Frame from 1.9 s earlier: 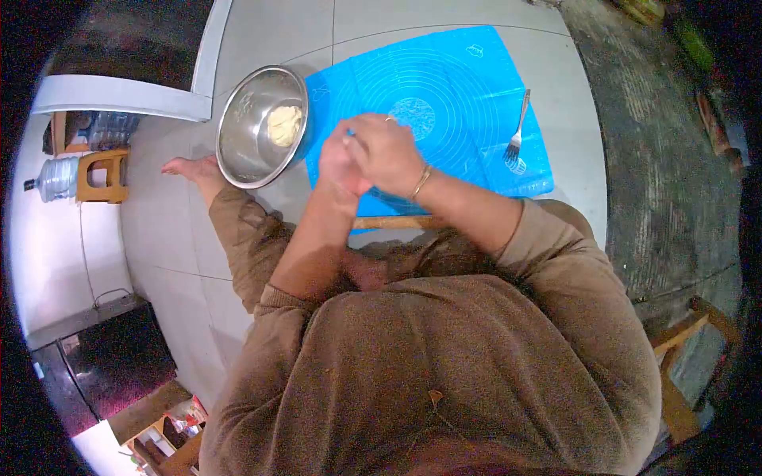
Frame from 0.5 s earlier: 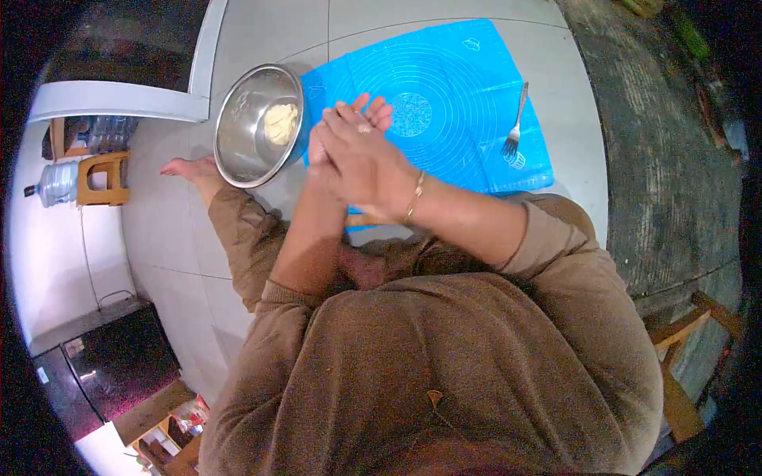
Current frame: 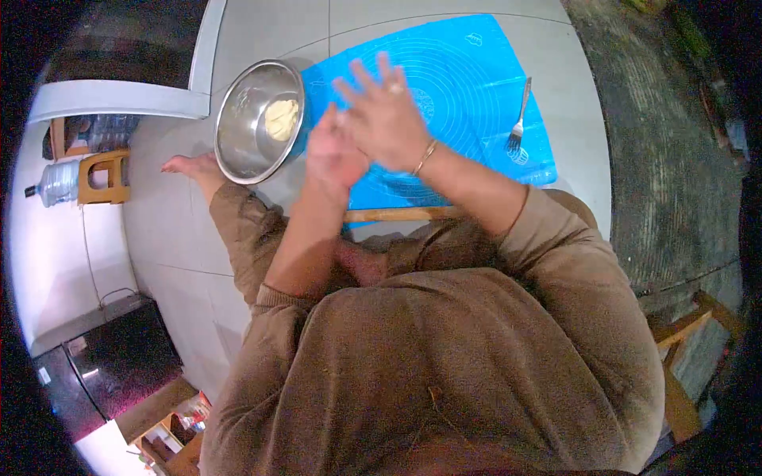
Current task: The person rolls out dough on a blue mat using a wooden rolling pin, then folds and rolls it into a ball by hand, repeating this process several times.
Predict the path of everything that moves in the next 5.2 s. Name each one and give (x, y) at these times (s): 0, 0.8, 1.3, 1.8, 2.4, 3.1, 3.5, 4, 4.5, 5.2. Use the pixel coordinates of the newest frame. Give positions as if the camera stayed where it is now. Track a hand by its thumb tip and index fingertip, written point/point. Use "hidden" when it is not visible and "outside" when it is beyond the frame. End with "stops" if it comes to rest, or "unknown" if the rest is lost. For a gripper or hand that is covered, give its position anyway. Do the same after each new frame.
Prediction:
small piece of pale dough: hidden (347, 126) (361, 121) (343, 132) hidden hidden hidden hidden (382, 150) hidden
left hand: (340, 104)/(372, 88) (336, 102)/(351, 110) (357, 103)/(366, 99) (344, 111)/(343, 116) (373, 104)/(400, 93) (347, 108)/(377, 92) (335, 108)/(376, 88) (349, 109)/(387, 94) (370, 115)/(404, 107) (350, 110)/(379, 98)
right hand: (341, 134)/(331, 96) (363, 124)/(372, 110) (376, 96)/(388, 105) (381, 211)/(390, 203) (360, 142)/(355, 101) (338, 138)/(352, 81) (336, 154)/(336, 95) (347, 119)/(360, 79) (362, 106)/(341, 78) (339, 138)/(343, 101)

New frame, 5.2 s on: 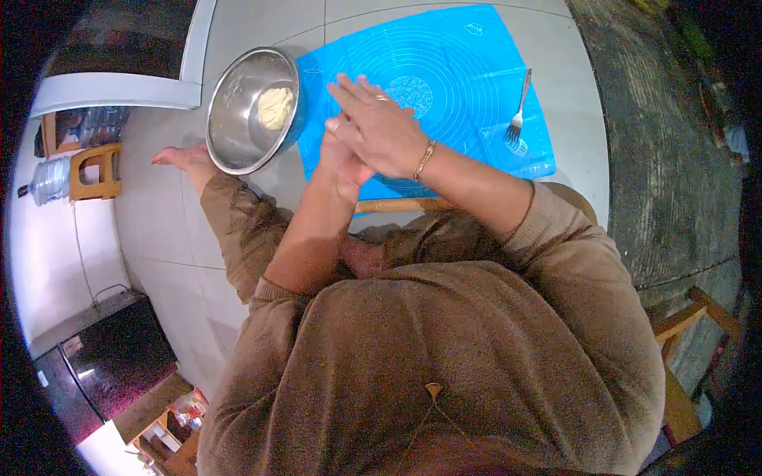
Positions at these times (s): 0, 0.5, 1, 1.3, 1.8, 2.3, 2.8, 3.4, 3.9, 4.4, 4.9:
small piece of pale dough: hidden hidden hidden hidden hidden hidden (379, 133) (380, 130) (381, 126) (374, 119) (387, 107)
left hand: (346, 96)/(377, 84) (364, 101)/(396, 89) (372, 112)/(420, 109) (392, 112)/(434, 118) (377, 109)/(411, 102) (377, 113)/(411, 104) (363, 103)/(393, 97) (358, 101)/(405, 87) (349, 87)/(400, 88) (329, 101)/(351, 106) (375, 194)/(366, 173)
right hand: (335, 124)/(340, 86) (333, 128)/(343, 112) (334, 140)/(331, 115) (327, 143)/(331, 116) (338, 141)/(323, 114) (326, 145)/(329, 102) (363, 66)/(360, 49) (340, 117)/(351, 81) (386, 38)/(378, 59) (369, 113)/(378, 111) (389, 128)/(390, 118)

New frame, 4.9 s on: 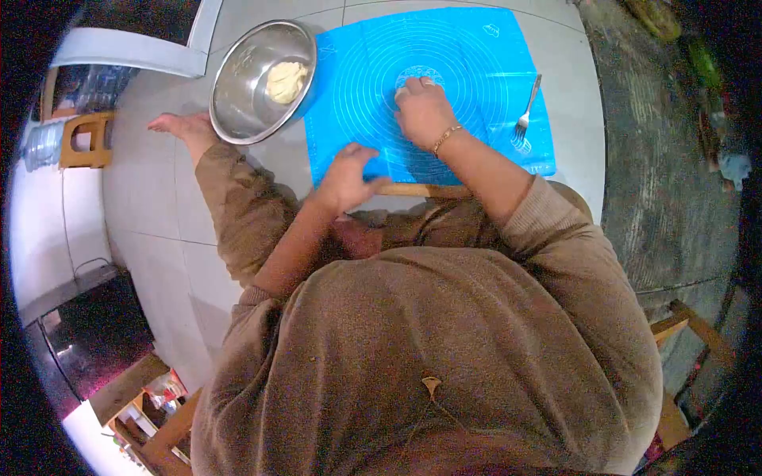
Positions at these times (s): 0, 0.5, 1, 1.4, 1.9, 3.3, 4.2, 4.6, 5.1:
wooden rolling pin: (411, 190) (404, 168) (423, 94) (407, 98) (411, 91) (410, 106) (410, 80) (411, 75) (411, 71)
left hand: (381, 176)/(374, 155) (369, 182)/(366, 169) (390, 103)/(374, 93) (379, 102)/(361, 101) (389, 83)/(362, 64) unknown
right hand: (402, 113)/(404, 103) (392, 178)/(393, 172) (438, 70)/(450, 76) (431, 78)/(443, 79) (426, 67)/(441, 39) (412, 85)/(444, 56) (415, 39)/(448, 22) (416, 30)/(447, 16) (414, 26)/(443, 10)

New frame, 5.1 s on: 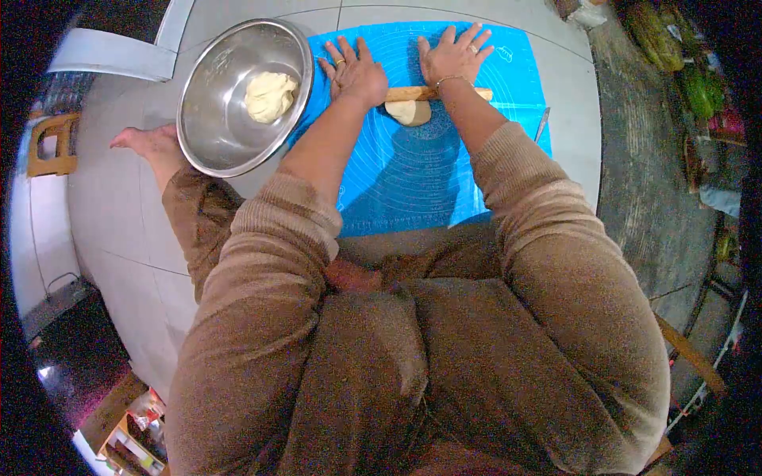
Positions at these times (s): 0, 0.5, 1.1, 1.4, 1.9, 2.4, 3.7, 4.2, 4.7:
small piece of pale dough: (408, 109) (408, 109) (408, 109) (408, 109) (408, 109) (411, 126) (423, 120) (416, 107) (406, 105)
wooden rolling pin: (414, 93) (413, 119) (414, 139) (413, 142) (415, 117) (416, 117) (424, 108) (436, 93) (456, 97)
left hand: (377, 65)/(355, 40) (388, 96)/(363, 66) (389, 123)/(367, 92) (389, 131)/(367, 99) (390, 94)/(366, 67) (414, 125)/(365, 68) (391, 106)/(363, 103) (404, 92)/(403, 81) (394, 99)/(391, 86)
right hand: (423, 39)/(457, 24) (428, 77)/(468, 60) (428, 111)/(467, 90) (427, 116)/(465, 94) (426, 74)/(465, 59) (431, 76)/(466, 58) (449, 124)/(456, 137) (447, 131)/(454, 137) (475, 102)/(458, 130)

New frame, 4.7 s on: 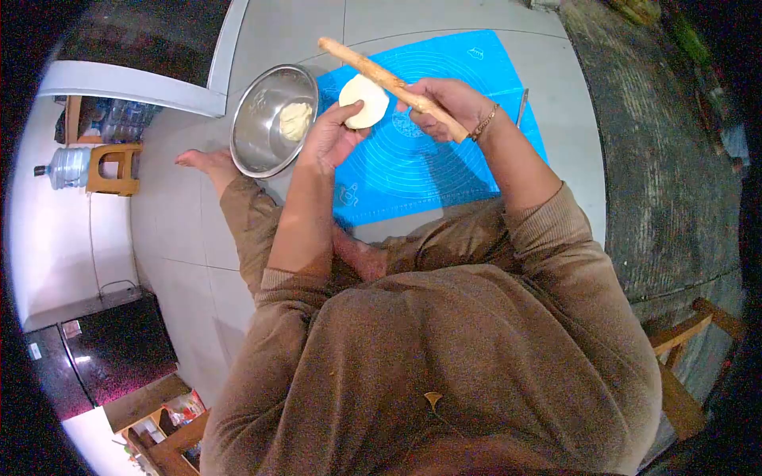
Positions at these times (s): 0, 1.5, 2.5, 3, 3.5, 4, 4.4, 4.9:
small piece of pale dough: (363, 101) (402, 148) (401, 145) (401, 143) (403, 143) (407, 144) (412, 127) (411, 140)
wooden rolling pin: (394, 87) (409, 144) (412, 134) (415, 113) (424, 109) (476, 113) (481, 98) (423, 147)
left hand: (360, 101)/(364, 94) (399, 158)/(388, 129) (410, 177)/(401, 147) (414, 176)/(399, 144) (404, 166)/(388, 143) (407, 137)/(396, 135) (404, 131)/(396, 125) (371, 141)/(363, 129)
right hand: (410, 87)/(403, 109) (410, 135)/(425, 125) (384, 124)/(395, 109) (406, 90)/(422, 67) (416, 115)/(425, 105) (466, 96)/(471, 108) (468, 86)/(475, 89) (420, 146)/(419, 139)

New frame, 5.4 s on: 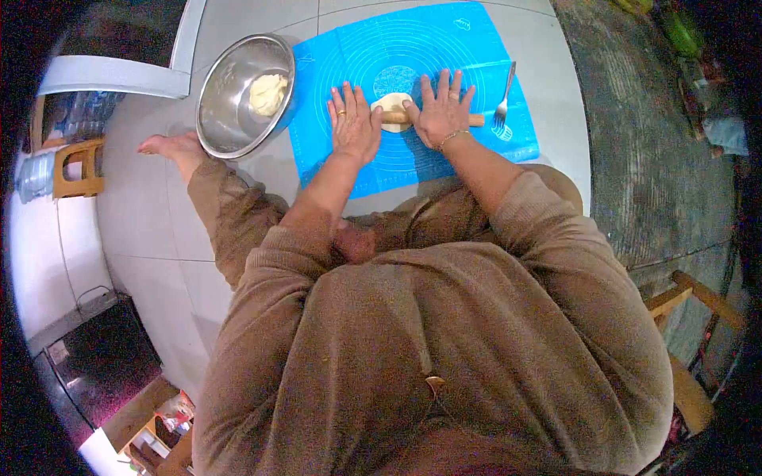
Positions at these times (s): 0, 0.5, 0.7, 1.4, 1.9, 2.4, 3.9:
wooden rolling pin: (410, 118) (409, 109) (410, 107) (411, 97) (413, 90) (408, 89) (474, 58)
left hand: (378, 110)/(355, 89) (378, 89)/(357, 69) (378, 82)/(357, 62) (378, 69)/(352, 49) (370, 57)/(344, 41) (373, 91)/(365, 77) (385, 132)/(384, 131)
right hand: (408, 102)/(429, 75) (415, 88)/(434, 61) (415, 82)/(436, 55) (417, 62)/(443, 36) (418, 47)/(446, 27) (422, 99)/(426, 82) (464, 65)/(464, 68)

